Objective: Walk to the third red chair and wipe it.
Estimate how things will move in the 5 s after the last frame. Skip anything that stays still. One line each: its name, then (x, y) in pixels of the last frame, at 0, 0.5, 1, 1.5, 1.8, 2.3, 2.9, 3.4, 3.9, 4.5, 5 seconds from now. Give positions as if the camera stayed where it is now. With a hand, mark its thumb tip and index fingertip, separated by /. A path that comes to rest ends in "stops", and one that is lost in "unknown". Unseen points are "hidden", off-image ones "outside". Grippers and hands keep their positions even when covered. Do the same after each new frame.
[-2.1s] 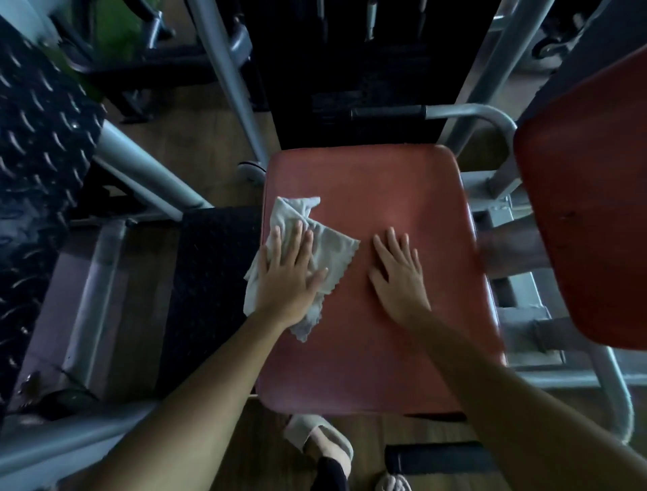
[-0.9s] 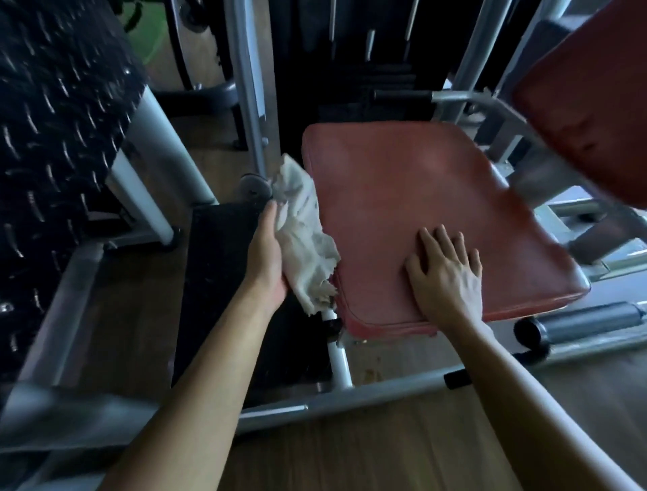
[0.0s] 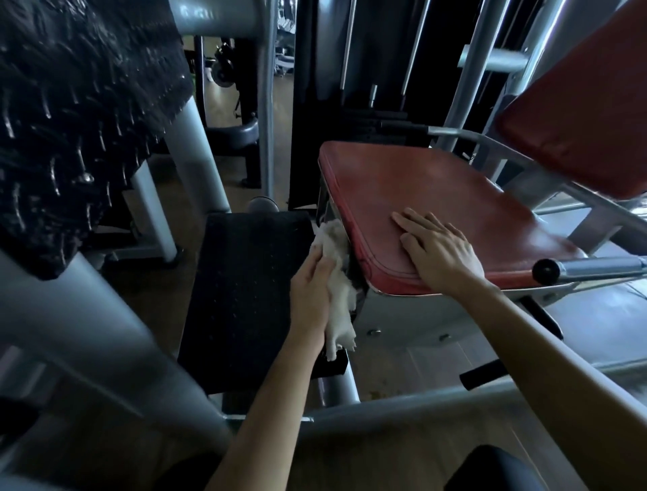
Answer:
white cleaning cloth: (338, 283) (351, 291) (353, 276) (366, 293) (346, 264) (343, 263) (348, 269) (339, 254) (339, 246) (335, 228) (338, 237)
left hand: (332, 256)/(339, 243) (343, 263)/(349, 245) (354, 252)/(355, 239) (371, 280)/(360, 254) (354, 248)/(352, 233) (356, 242)/(357, 241) (353, 239)/(351, 220) (348, 223)/(345, 215) (345, 219)/(343, 204) (342, 197)/(335, 185) (346, 204)/(339, 192)
right hand: (405, 234)/(393, 212) (404, 235)/(393, 213) (403, 233)/(393, 212) (404, 233)/(393, 212) (404, 233)/(393, 212) (404, 233)/(393, 211) (383, 213)/(374, 196) (376, 203)/(366, 184) stops

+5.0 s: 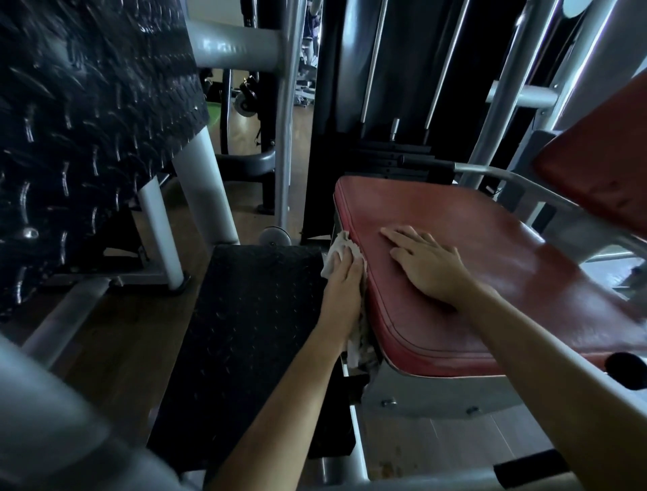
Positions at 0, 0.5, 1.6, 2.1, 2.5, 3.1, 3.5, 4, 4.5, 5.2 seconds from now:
white cleaning cloth: (351, 289) (339, 246) (342, 214) (345, 216) (344, 201) (344, 210) (344, 205) (341, 201) (339, 195) (351, 218)
left hand: (362, 253)/(354, 236) (351, 224)/(341, 219) (345, 218)/(333, 212) (348, 205)/(330, 206) (351, 195)/(332, 196) (346, 194)/(332, 195) (348, 195)/(331, 196) (346, 192)/(334, 193) (343, 182)/(337, 184) (350, 204)/(344, 197)
right hand: (395, 247)/(382, 225) (383, 210)/(380, 194) (388, 211)/(385, 199) (387, 215)/(384, 201) (387, 215)/(385, 201) (387, 216)/(385, 202) (386, 217)/(384, 201) (385, 217)/(384, 201) (385, 218)/(384, 201) (407, 217)/(395, 202)

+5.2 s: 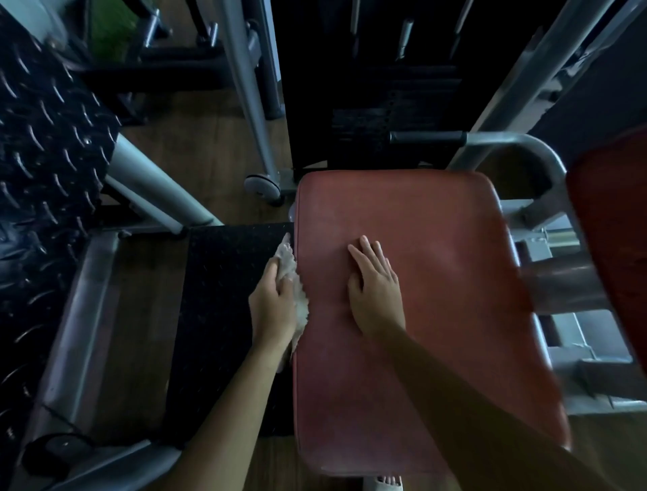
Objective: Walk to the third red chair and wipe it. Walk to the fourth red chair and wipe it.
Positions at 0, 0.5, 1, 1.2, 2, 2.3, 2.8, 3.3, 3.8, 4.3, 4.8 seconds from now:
white cleaning cloth: (290, 289) (350, 296) (359, 301) (381, 314) (446, 363) (506, 448) hidden hidden hidden hidden hidden
left hand: (289, 273)/(287, 251) (392, 275)/(391, 267) (321, 301)/(309, 269) (338, 315)/(311, 276) (351, 338)/(341, 332) (226, 434)/(226, 421) unknown
right hand: (358, 274)/(352, 244) (432, 284)/(427, 260) (359, 326)/(357, 280) (392, 330)/(398, 286) (488, 361)/(478, 349) (569, 436)/(565, 386) unknown

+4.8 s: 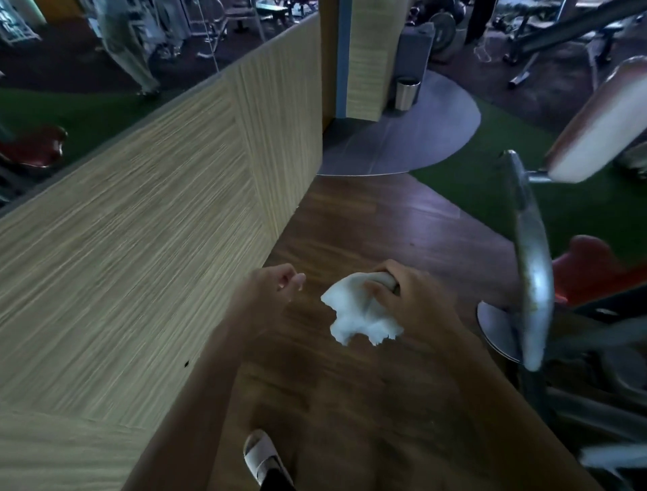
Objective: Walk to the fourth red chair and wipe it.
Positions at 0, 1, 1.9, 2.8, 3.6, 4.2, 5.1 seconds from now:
white cleaning cloth: (362, 307) (386, 140) (481, 99) (603, 165) (597, 249) stops
left hand: (301, 275)/(296, 291) (359, 106)/(351, 120) (483, 79)/(474, 82) (633, 156)/(620, 156) (608, 244)/(616, 250) (609, 245)/(622, 253) (611, 244)/(622, 253)
right hand: (366, 302)/(376, 294) (395, 127)/(397, 131) (498, 91)/(499, 94) (612, 167)/(616, 170) (596, 249)/(601, 255) (605, 244)/(615, 253) (606, 248)/(612, 257)

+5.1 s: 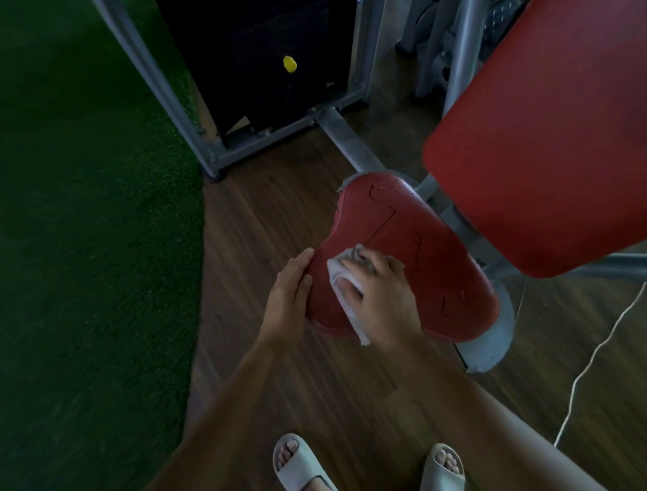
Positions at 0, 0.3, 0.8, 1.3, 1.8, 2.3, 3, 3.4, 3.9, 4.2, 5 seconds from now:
white cleaning cloth: (354, 285) (368, 296) (377, 288) (416, 299) (418, 279) (441, 292) (425, 254) (423, 260) (440, 270) (443, 298) (428, 312)
left hand: (308, 276)/(311, 252) (322, 304)/(315, 269) (318, 296)/(314, 264) (356, 286)/(345, 256) (346, 274)/(332, 248) (344, 271)/(333, 243) (342, 272)/(332, 245) (341, 273)/(332, 244) (341, 273)/(332, 245) (341, 273)/(333, 245) (334, 274)/(332, 245)
right hand: (343, 279)/(346, 260) (359, 290)/(364, 266) (366, 287)/(374, 267) (411, 291)/(414, 267) (401, 272)/(408, 247) (433, 295)/(422, 266) (410, 248)/(411, 229) (409, 253)/(414, 229) (432, 252)/(442, 231) (424, 291)/(430, 268) (417, 298)/(425, 272)

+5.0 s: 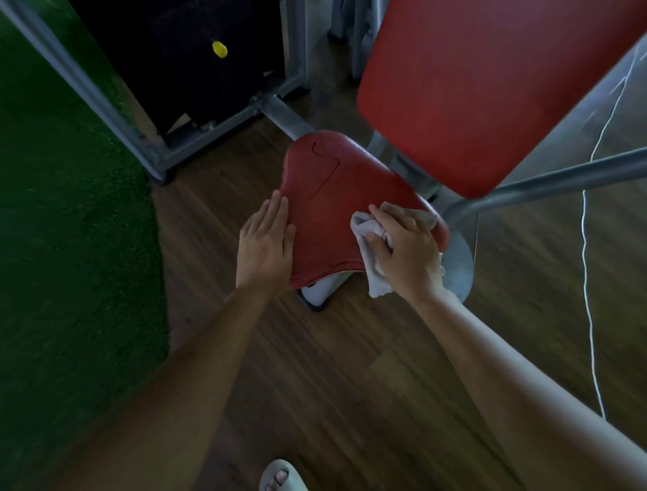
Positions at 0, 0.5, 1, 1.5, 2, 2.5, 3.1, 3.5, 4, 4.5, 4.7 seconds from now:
white cleaning cloth: (384, 245) (385, 246) (362, 269) (323, 290) (315, 297) (286, 315) (328, 289) (363, 305) (377, 287) stops
left hand: (287, 223)/(281, 198) (285, 220)/(284, 197) (286, 222)/(289, 201) (282, 222)/(291, 203) (282, 222)/(291, 204) (280, 221)/(291, 206) (279, 220)/(291, 203) (286, 234)/(292, 218) (372, 258)/(376, 223) (372, 255)/(380, 221) (368, 253)/(379, 221)
right hand: (372, 232)/(375, 208) (372, 229)/(375, 203) (345, 262)/(356, 241) (341, 272)/(347, 261) (322, 280)/(328, 269) (298, 290)/(303, 281) (340, 272)/(345, 268) (380, 284)/(389, 276) (390, 269)/(400, 267) stops

